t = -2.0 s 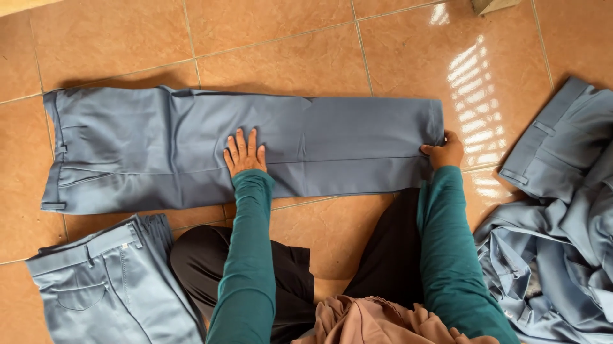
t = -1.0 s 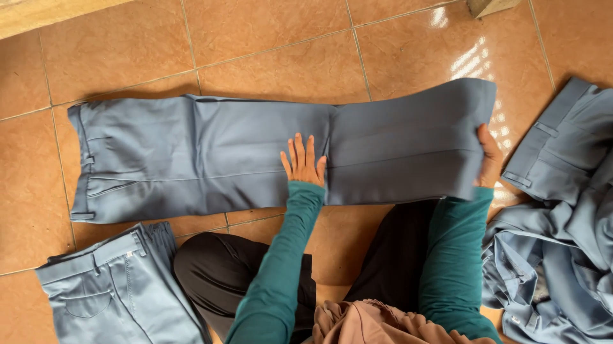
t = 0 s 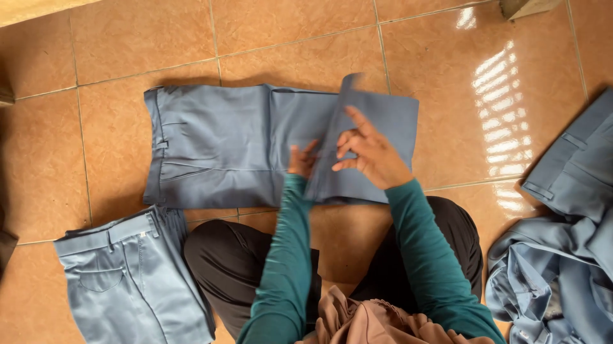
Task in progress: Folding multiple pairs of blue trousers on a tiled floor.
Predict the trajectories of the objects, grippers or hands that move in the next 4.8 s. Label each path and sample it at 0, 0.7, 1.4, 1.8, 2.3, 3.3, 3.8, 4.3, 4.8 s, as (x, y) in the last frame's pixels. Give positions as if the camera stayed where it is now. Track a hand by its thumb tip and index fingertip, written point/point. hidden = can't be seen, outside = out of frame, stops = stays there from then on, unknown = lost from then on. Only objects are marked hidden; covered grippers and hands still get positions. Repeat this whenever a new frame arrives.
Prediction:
blue trousers: (283, 145) (277, 144) (273, 143) (273, 142) (309, 128) (301, 124) (294, 131) (299, 132) (301, 134)
left hand: (301, 147)/(317, 148) (292, 169)/(278, 163) (306, 151)/(298, 133) (331, 170)/(324, 149) (227, 168)/(219, 151) (199, 163)/(168, 164) (181, 174)/(167, 167) (329, 165)/(321, 163) (310, 170)/(303, 159)
right hand: (354, 141)/(351, 118) (402, 145)/(416, 132) (392, 134)/(407, 119) (345, 156)/(347, 137) (392, 134)/(393, 115) (339, 169)/(340, 148) (346, 178)/(340, 157) (382, 155)/(383, 142) (423, 147)/(436, 132)

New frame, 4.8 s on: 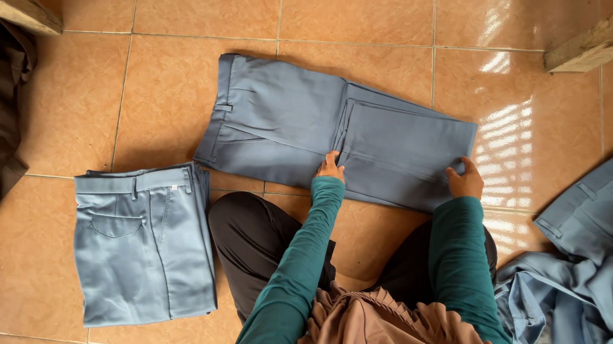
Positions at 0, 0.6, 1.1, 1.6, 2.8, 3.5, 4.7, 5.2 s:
blue trousers: (337, 132) (346, 136) (364, 164) (357, 156) (356, 159) (351, 160) (348, 155) (353, 143)
left hand: (341, 167)/(337, 156) (342, 198)/(342, 168) (394, 230)/(393, 217) (392, 234)/(384, 236) (286, 164)/(287, 168) (326, 180)/(319, 161) (327, 176)/(322, 157) (329, 172)/(324, 152)
right hand: (449, 169)/(463, 157) (479, 174)/(478, 166) (445, 173)/(460, 148) (361, 198)/(372, 181) (376, 196)/(383, 175) (372, 187)/(385, 171) (377, 124)/(390, 107) (349, 152)/(358, 133)

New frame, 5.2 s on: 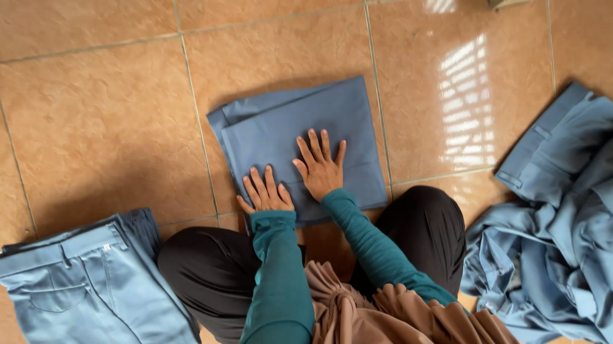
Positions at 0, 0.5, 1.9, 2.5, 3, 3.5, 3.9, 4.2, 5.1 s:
blue trousers: (299, 148) (290, 142) (301, 157) (235, 205) (288, 158) (292, 155) (294, 158) (288, 158) (286, 152)
left hand: (280, 187)/(269, 167) (276, 181)/(262, 163) (274, 192)/(253, 183) (292, 219)/(223, 209) (242, 187)/(222, 174) (240, 182)/(226, 176) (253, 171)/(244, 156) (345, 148)/(344, 129) (341, 76)/(335, 71)
right hand: (297, 158)/(303, 135) (306, 168)/(312, 145) (347, 223)/(344, 182) (311, 222)/(312, 202) (341, 202)/(354, 169) (351, 192)/(357, 188) (348, 206)/(357, 200) (343, 214)/(355, 202) (354, 204)/(358, 204)

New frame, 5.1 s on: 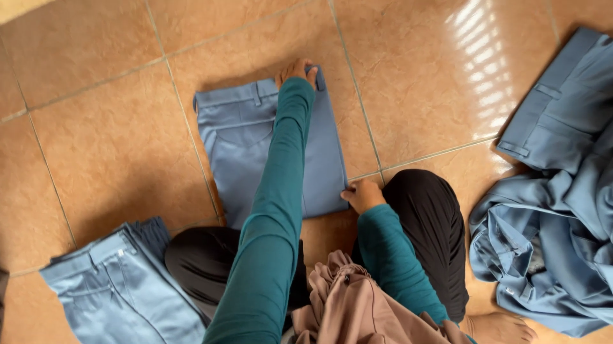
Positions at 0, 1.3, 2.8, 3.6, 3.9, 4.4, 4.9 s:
blue trousers: (270, 151) (279, 152) (285, 142) (94, 294) (137, 308) (126, 317) (126, 317)
left hand: (315, 69)/(309, 65) (230, 225)/(225, 220) (243, 153)/(232, 157) (43, 300)/(40, 299) (101, 323)/(104, 326) (94, 314)/(53, 338) (127, 279)/(101, 281)
right hand: (342, 195)/(349, 194) (344, 209)/(353, 197) (321, 149)/(339, 141) (113, 318)/(117, 289) (143, 340)/(156, 300) (139, 286)/(118, 263) (136, 264)/(113, 251)

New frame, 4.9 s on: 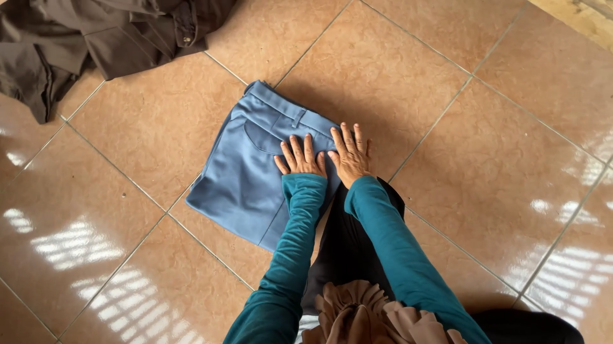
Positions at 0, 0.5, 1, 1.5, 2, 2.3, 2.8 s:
left hand: (322, 155)/(306, 136) (363, 148)/(350, 127) (392, 152)/(380, 132) (463, 199)/(456, 178) (529, 246)/(525, 223) (595, 313)/(601, 292) outside
right hand: (331, 153)/(332, 130) (370, 153)/(380, 131) (394, 165)/(409, 146) (461, 208)/(481, 197) (536, 262)/(557, 259) (608, 341)/outside outside

